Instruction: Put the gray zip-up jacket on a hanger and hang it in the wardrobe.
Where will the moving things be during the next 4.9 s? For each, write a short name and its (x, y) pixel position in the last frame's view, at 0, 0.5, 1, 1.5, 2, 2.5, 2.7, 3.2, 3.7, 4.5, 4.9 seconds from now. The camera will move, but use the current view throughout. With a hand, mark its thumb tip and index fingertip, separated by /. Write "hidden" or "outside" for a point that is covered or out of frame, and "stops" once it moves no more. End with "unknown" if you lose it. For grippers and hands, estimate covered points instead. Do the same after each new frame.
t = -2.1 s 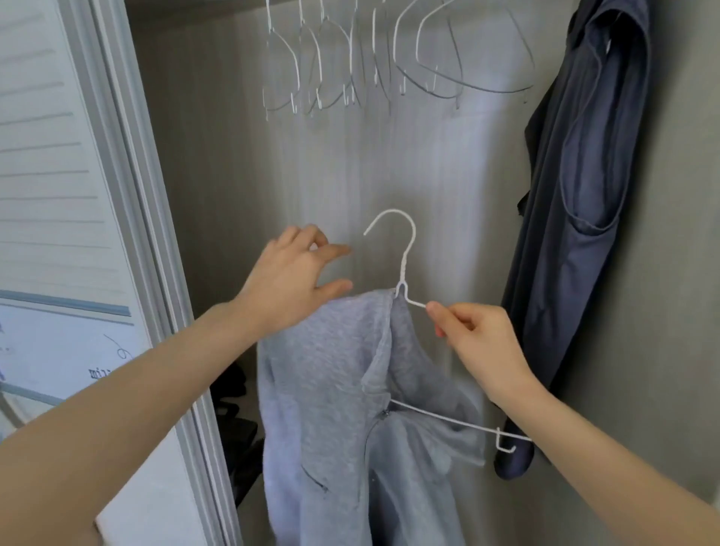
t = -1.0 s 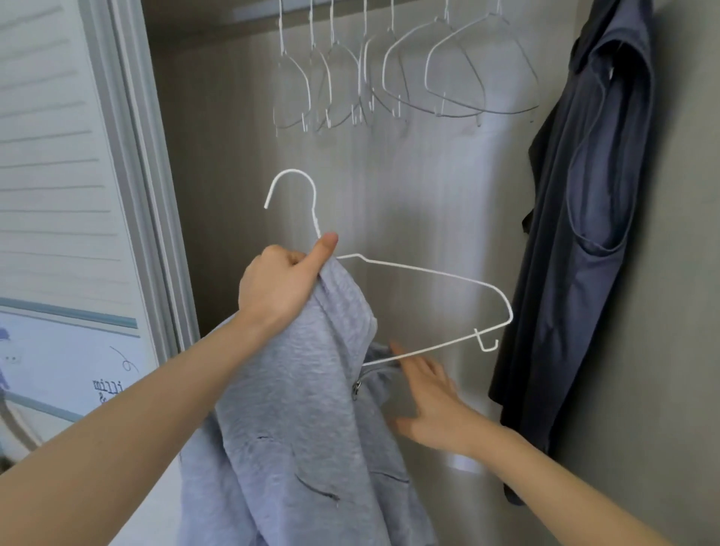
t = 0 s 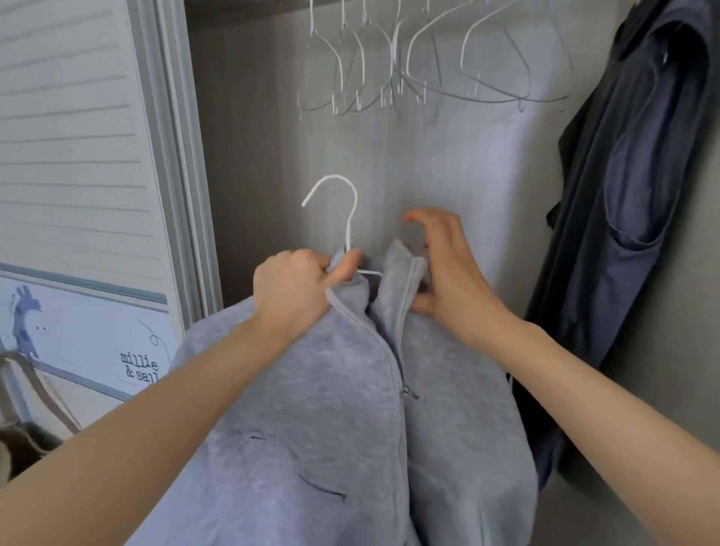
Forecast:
gray zip-up jacket: (360, 417) (382, 382) (388, 373) (379, 352) (408, 334) (571, 314) (613, 291) (555, 188) (550, 153) (525, 247) (511, 252)
white wire hanger: (354, 272) (364, 208) (397, 231) (398, 204) (413, 179) (515, 85) outside outside outside outside outside
left hand: (359, 256)/(309, 286) (321, 203)/(276, 249) (364, 232)/(309, 260) (294, 196)/(284, 237) (340, 191)/(323, 225) (508, 240)/(515, 191) (565, 188)/(536, 142) (531, 193)/(522, 103) (526, 168)/(520, 139) (496, 240)/(500, 193) (439, 277)/(439, 262)
right hand: (389, 296)/(397, 235) (489, 197)/(499, 234) (438, 243)/(429, 237) (502, 242)/(499, 250) (522, 227)/(516, 264) (641, 116)/(664, 121) (629, 42)/(632, 42) outside outside (554, 115)/(551, 65) (445, 224)/(455, 174)

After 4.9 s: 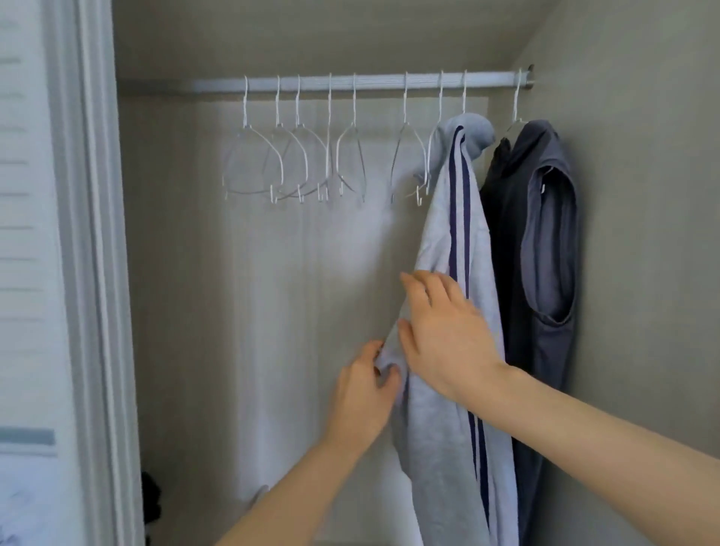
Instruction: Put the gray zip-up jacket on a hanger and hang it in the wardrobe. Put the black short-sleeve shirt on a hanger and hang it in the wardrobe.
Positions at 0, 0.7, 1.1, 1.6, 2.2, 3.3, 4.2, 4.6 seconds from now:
gray zip-up jacket: (459, 338) (441, 320) stops
right hand: (403, 317)/(405, 269) outside unknown

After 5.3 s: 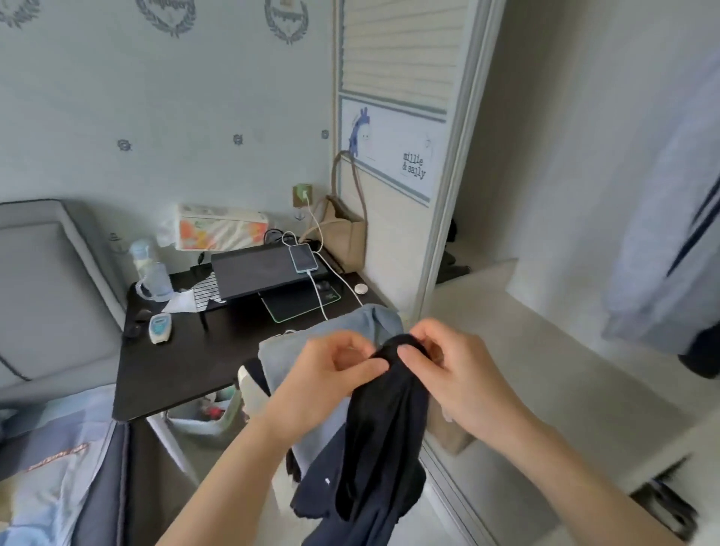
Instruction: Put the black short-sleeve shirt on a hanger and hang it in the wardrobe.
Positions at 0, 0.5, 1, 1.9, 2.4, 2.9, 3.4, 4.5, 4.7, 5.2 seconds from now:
black short-sleeve shirt: (371, 450) (524, 395) (498, 310) (542, 183) (551, 113) (575, 96) (569, 108) (477, 219) (474, 219) (503, 201)
white wire hanger: hidden hidden hidden outside outside outside outside (613, 24) (625, 40) (574, 113)
left hand: (389, 365)/(381, 371) (432, 386)/(427, 382) (473, 227)/(475, 232) (562, 53)/(550, 77) outside/(590, 1) outside outside/(602, 12) (516, 100)/(500, 116) (514, 100)/(498, 117) (575, 53)/(547, 88)
right hand: (398, 345)/(403, 356) (555, 273)/(569, 284) (646, 259)/(634, 267) (634, 159)/(621, 165) outside outside outside (705, 28)/(663, 28) outside/(691, 41) (642, 113)/(616, 118)

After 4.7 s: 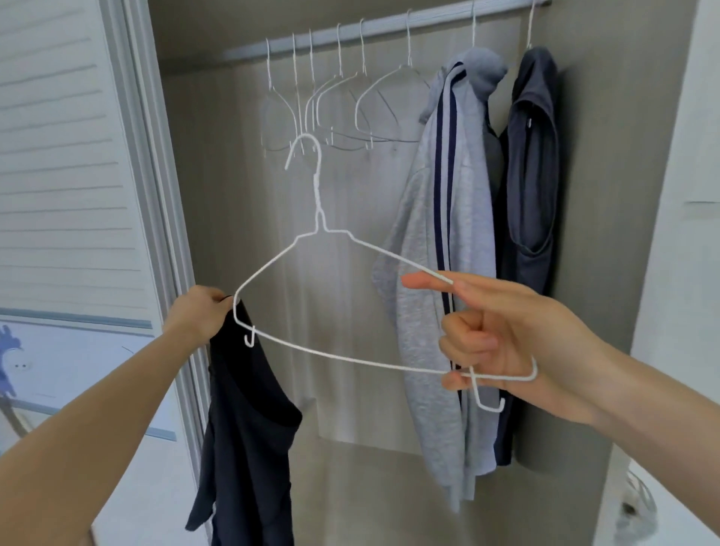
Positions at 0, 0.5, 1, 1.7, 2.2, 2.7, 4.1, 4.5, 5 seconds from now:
black short-sleeve shirt: (248, 439) (278, 424) (271, 420) (263, 424) (239, 464) (263, 468) (278, 373) (362, 327) (373, 333)
white wire hanger: (343, 302) (314, 342) (309, 310) (320, 310) (218, 326) (247, 337) (267, 238) (370, 159) (408, 120)
left hand: (235, 296)/(223, 319) (280, 261)/(267, 293) (273, 260)/(250, 280) (284, 261)/(263, 272) (185, 298)/(181, 309) (217, 330)/(210, 347) (201, 270)/(205, 250) (366, 286)/(367, 227) (382, 293)/(403, 253)
right hand: (449, 289)/(402, 284) (383, 335)/(361, 343) (431, 306)/(421, 274) (319, 411)/(306, 387) (376, 371)/(375, 379) (349, 316)/(350, 333) (378, 262)/(373, 286) (402, 171)/(389, 185) (429, 127)/(421, 142)

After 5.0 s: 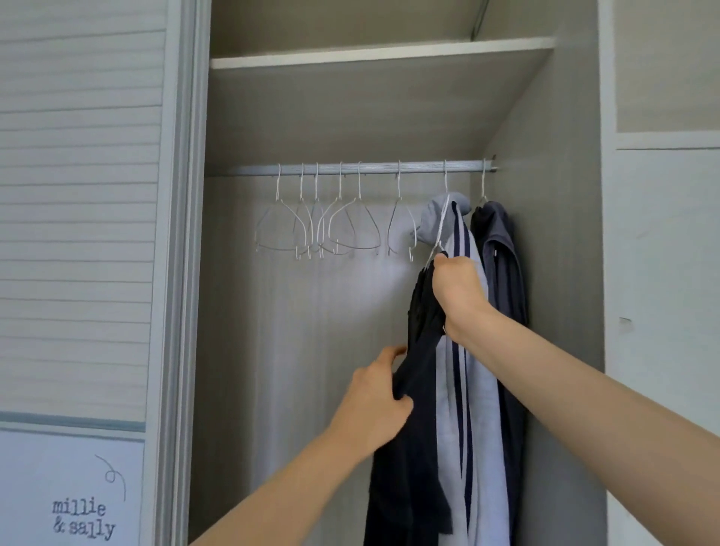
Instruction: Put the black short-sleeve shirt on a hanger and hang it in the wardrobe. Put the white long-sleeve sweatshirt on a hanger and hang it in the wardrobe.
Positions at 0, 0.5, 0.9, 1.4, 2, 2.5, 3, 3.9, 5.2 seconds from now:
black short-sleeve shirt: (411, 433) (402, 365) (411, 308) (411, 310) (414, 338) (397, 334) stops
white wire hanger: (433, 259) (431, 211) (410, 190) (417, 201) (412, 208) (412, 208) hidden hidden hidden
left hand: (402, 392)/(420, 356) (390, 330)/(391, 337) (406, 299)/(403, 302) (411, 299)/(407, 302) (397, 331)/(400, 310) (319, 437)/(324, 408) outside unknown
right hand: (439, 260)/(437, 272) (436, 212)/(433, 220) (430, 199)/(432, 202) (421, 211)/(421, 217) (407, 265)/(412, 233) (358, 381)/(363, 344) outside unknown

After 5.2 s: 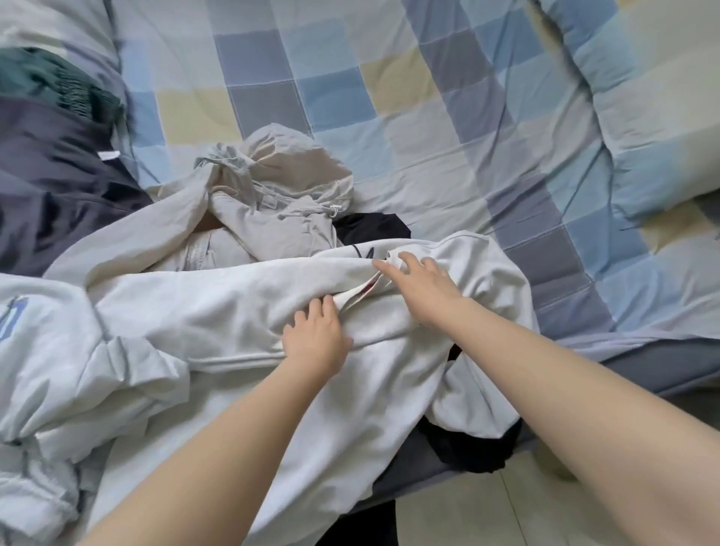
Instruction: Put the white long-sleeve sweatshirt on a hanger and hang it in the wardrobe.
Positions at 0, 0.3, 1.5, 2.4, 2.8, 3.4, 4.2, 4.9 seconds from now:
left hand: (348, 335)/(326, 299) (319, 336)/(324, 330) unknown
right hand: (415, 287)/(380, 260) (408, 280)/(387, 268) outside unknown

